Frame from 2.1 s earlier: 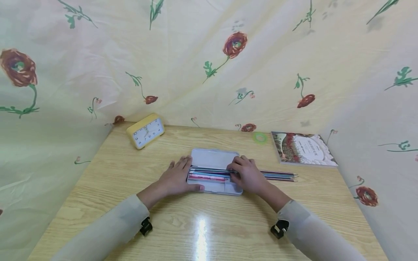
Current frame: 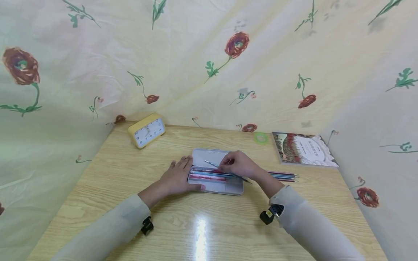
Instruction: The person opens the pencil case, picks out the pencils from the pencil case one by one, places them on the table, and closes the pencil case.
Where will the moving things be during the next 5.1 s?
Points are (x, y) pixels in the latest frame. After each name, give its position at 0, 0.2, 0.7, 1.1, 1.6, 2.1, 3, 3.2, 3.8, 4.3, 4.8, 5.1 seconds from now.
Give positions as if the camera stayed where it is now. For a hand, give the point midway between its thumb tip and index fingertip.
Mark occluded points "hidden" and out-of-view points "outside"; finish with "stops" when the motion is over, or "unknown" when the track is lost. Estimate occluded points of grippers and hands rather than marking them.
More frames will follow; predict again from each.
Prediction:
teal and black striped pencil: (228, 172) (239, 171) (261, 172) (271, 175) (275, 181) stops
right hand: (226, 169) (237, 167) (261, 170) (270, 178) (274, 184) (273, 183) (239, 178) (237, 178) (234, 177) (229, 176) (221, 175) (224, 173)

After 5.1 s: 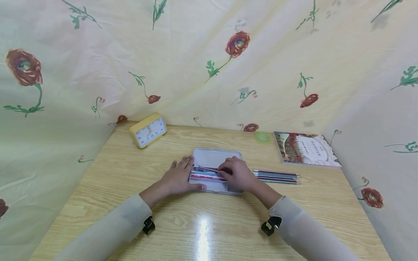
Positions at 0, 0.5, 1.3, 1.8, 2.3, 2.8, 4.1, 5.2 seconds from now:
red and black striped pencil: (217, 170) (231, 171) (272, 181) (277, 183) stops
right hand: (225, 173) (242, 173) (281, 183) (288, 186) (279, 182) (242, 177) (224, 173) (224, 172)

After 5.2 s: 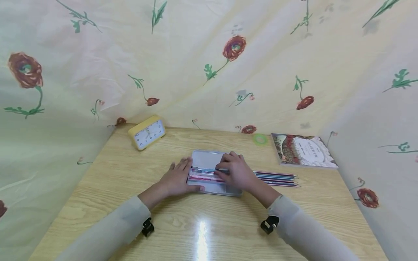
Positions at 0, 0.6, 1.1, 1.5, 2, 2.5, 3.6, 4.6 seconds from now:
light blue striped pencil: (219, 171) (251, 173) (270, 181) (274, 185) (275, 186) stops
right hand: (223, 173) (250, 175) (271, 184) (277, 187) (276, 186) (243, 183) (235, 154) (233, 180)

